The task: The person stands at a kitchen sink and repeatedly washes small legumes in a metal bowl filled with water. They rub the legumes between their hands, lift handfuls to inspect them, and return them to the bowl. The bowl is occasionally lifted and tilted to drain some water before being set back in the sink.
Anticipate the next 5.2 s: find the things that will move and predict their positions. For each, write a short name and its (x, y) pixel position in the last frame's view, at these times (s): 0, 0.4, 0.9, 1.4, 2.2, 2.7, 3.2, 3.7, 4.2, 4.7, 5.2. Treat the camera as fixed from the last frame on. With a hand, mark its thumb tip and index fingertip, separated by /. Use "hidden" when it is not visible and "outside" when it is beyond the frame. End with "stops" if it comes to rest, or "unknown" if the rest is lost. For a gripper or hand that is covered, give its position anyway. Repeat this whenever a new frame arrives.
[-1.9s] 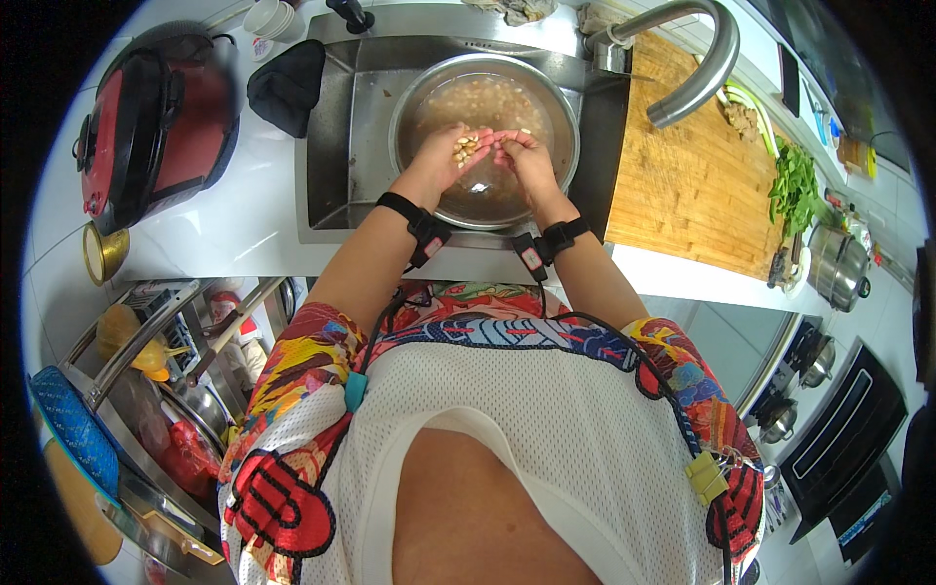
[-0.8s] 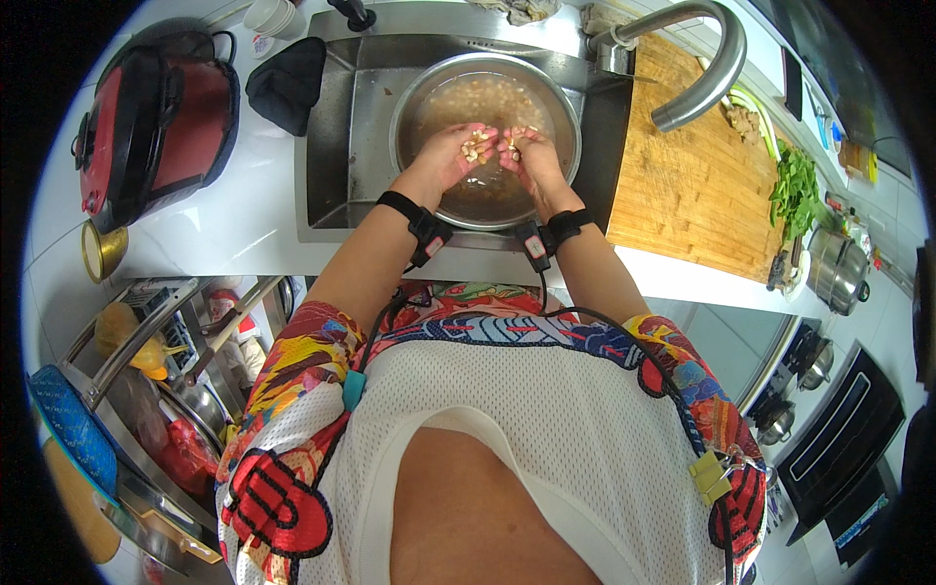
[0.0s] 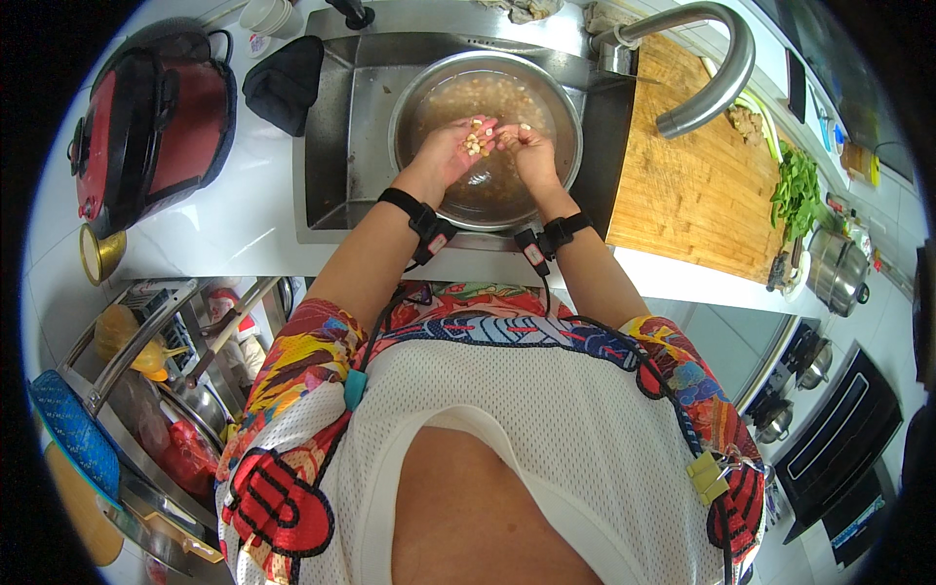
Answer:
left hand: (469, 122)/(484, 118) (465, 118)/(485, 116) (481, 129)/(487, 124) (477, 131)/(483, 125) (479, 132)/(491, 126) (479, 127)/(485, 130) (475, 123)/(482, 132) (485, 131)/(490, 136) (481, 130)/(484, 135) (475, 128)/(475, 126) (463, 145)/(453, 119)
right hand: (502, 132)/(497, 134) (480, 153)/(489, 148) (502, 137)/(496, 144) (504, 135)/(499, 142) (492, 146)/(492, 135) (513, 130)/(508, 125) (518, 129)/(516, 128) (516, 130)/(513, 134) (513, 130)/(510, 131) (512, 135)/(506, 133) (506, 145)/(499, 139)

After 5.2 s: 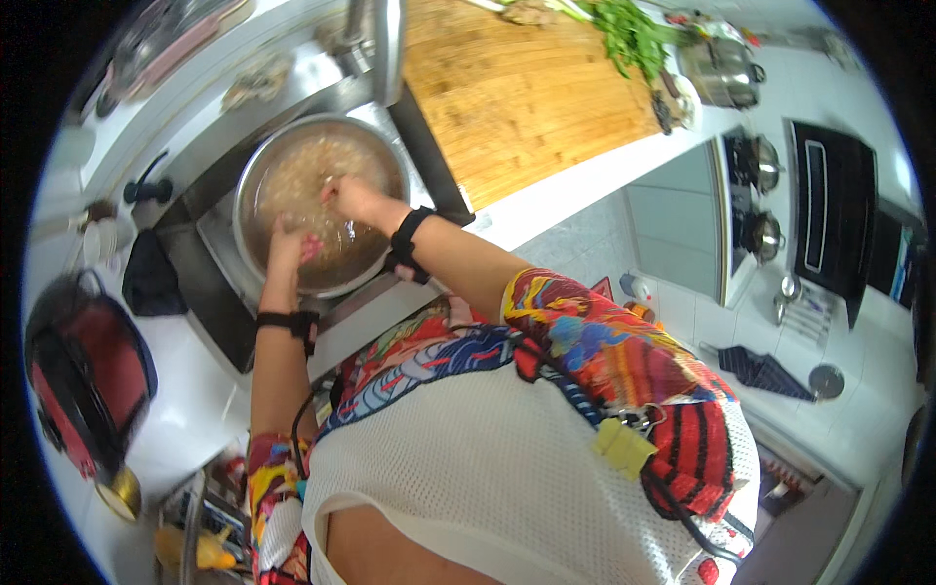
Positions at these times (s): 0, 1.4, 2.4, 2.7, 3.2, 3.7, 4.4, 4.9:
left hand: (305, 229)/(286, 214) (265, 219)/(297, 207) (284, 190)/(299, 192) (271, 199)/(294, 187) (258, 232)/(271, 222) (278, 376)/(284, 371) (343, 447)/(343, 446) (290, 444)/(294, 440)
right hand: (335, 203)/(327, 202) (336, 173)/(308, 186) (311, 204)/(317, 220) (310, 166)/(302, 173) (284, 209)/(271, 207) (256, 251)/(252, 257) (287, 215)/(280, 219) (368, 160)/(362, 158)

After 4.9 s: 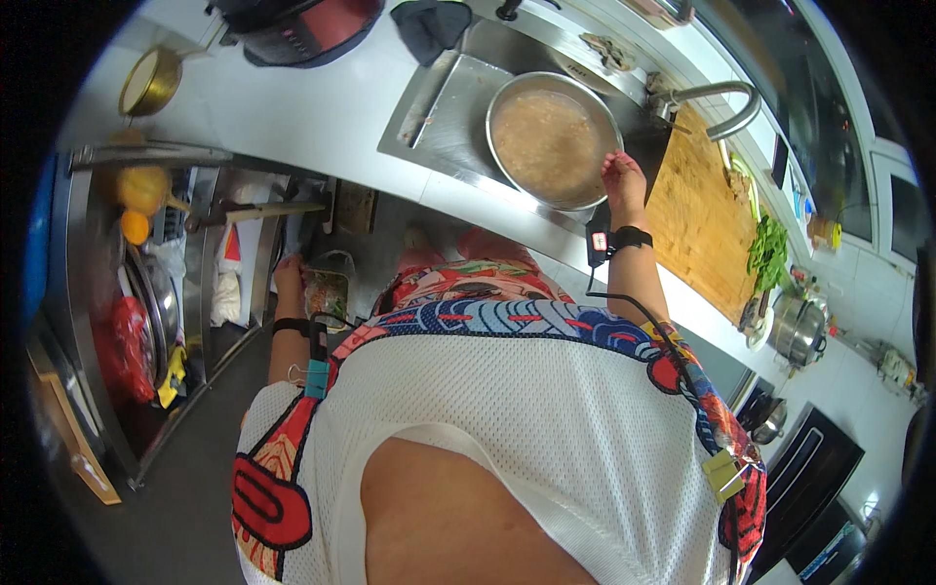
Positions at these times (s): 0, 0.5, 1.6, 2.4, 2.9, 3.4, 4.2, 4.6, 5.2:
handful of small pale legumes: (546, 142) (546, 142) (546, 142) (508, 143) (556, 132) (537, 141) (548, 113) (548, 118) (547, 150)
left hand: (299, 255)/(305, 257) (476, 122)/(480, 120) (508, 138)/(512, 137) (494, 138)/(499, 137) (501, 135)/(503, 134) (516, 139)/(510, 152) (532, 117)/(525, 110) (524, 124)/(524, 118) (548, 145)/(526, 158)
right hand: (622, 158)/(620, 153) (578, 144)/(578, 137) (572, 136)/(568, 134) (505, 149)/(500, 146) (555, 122)/(541, 117) (548, 150)/(550, 148) (542, 125)/(540, 125) (556, 128)/(543, 117) (541, 154)/(540, 166)

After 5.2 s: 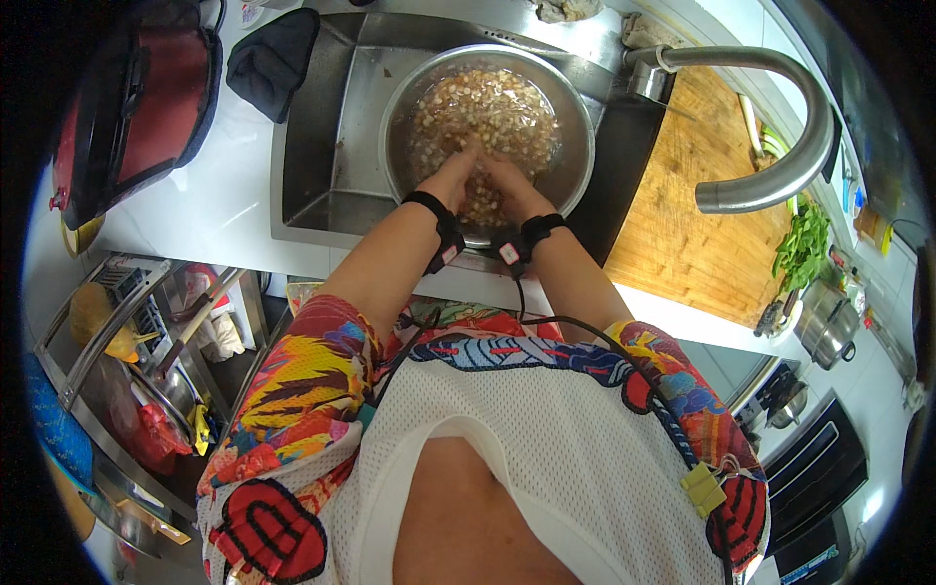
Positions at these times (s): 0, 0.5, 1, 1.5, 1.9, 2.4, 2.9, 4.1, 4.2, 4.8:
handful of small pale legumes: (480, 151) (480, 141) (480, 100) (482, 136) (487, 149) (476, 112) (478, 114) (476, 128) (476, 124) (483, 130)
left hand: (482, 144)/(466, 155) (474, 112)/(458, 119) (454, 106)/(463, 89) (460, 141)/(451, 146) (480, 134)/(480, 144) (466, 104)/(457, 107) (444, 118)/(444, 108) (464, 108)/(457, 115) (462, 106)/(455, 114) (442, 138)/(432, 131)
right hand: (479, 151)/(490, 154) (485, 119)/(491, 131) (509, 99)/(495, 81) (503, 144)/(515, 131) (474, 155)/(484, 148) (472, 120)/(481, 112) (515, 113)/(505, 99) (484, 107)/(491, 120) (484, 103)/(494, 116) (523, 131)/(524, 121)

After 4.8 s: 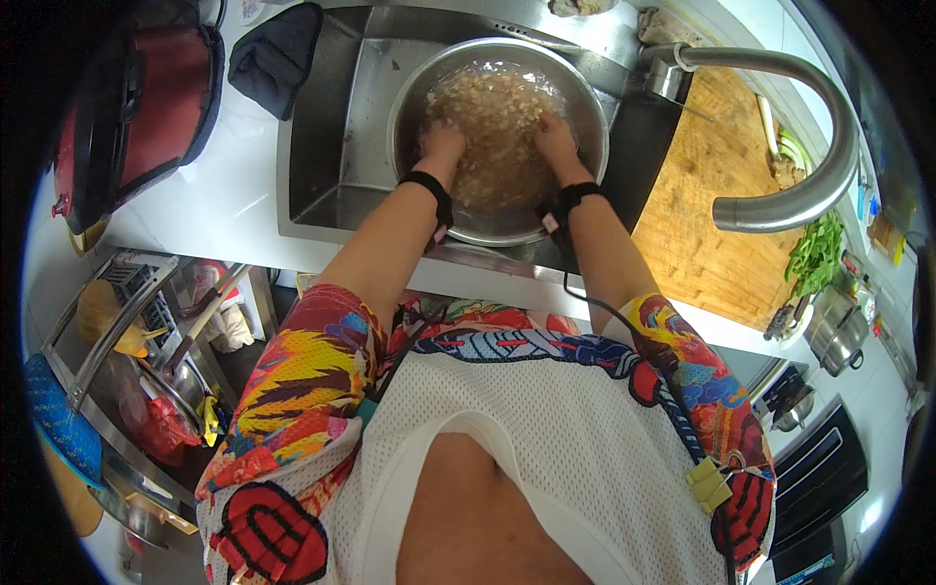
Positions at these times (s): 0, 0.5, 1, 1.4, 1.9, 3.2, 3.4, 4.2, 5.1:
handful of small pale legumes: (494, 124) (490, 136) (487, 118) (490, 87) (494, 131) (493, 113) (494, 127) (482, 123) (491, 133)
left hand: (452, 132)/(443, 124) (486, 131)/(473, 140) (480, 97)/(470, 114) (465, 89)/(468, 77) (485, 142)/(483, 150) (456, 111)/(452, 99) (466, 139)/(452, 132) (479, 103)/(462, 102) (472, 140)/(462, 135)
right hand: (536, 125)/(537, 114) (491, 135)/(499, 134) (487, 103)/(492, 103) (519, 84)/(502, 73) (507, 143)/(516, 139) (527, 108)/(521, 94) (520, 138)/(528, 126) (486, 113)/(491, 118) (512, 148)/(522, 136)

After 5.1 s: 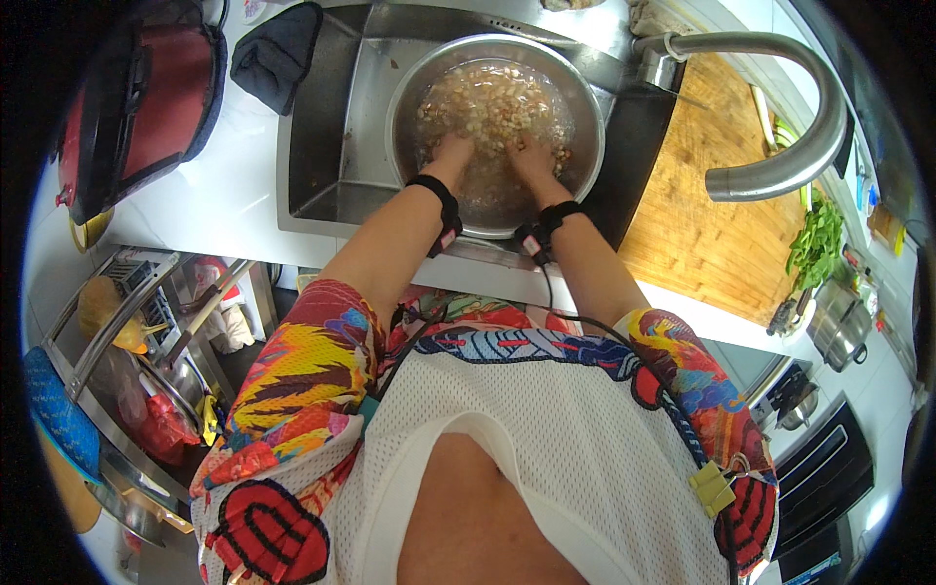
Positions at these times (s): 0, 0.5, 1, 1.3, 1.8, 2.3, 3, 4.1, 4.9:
handful of small pale legumes: (491, 132) (484, 131) (488, 122) (488, 89) (493, 129) (496, 131) (514, 83) (490, 136) (499, 117)
left hand: (472, 138)/(462, 134) (478, 115)/(454, 119) (472, 95)/(457, 106) (454, 97)/(451, 86) (462, 139)/(464, 148) (493, 111)/(485, 122) (476, 78)/(490, 68) (497, 118)/(490, 111) (450, 100)/(457, 87)
right hand: (512, 146)/(522, 134) (474, 138)/(485, 124) (504, 99)/(507, 114) (523, 81)/(514, 66) (511, 135)/(527, 127) (485, 129)/(498, 125) (538, 93)/(538, 76) (496, 124)/(500, 120) (548, 119)/(549, 104)

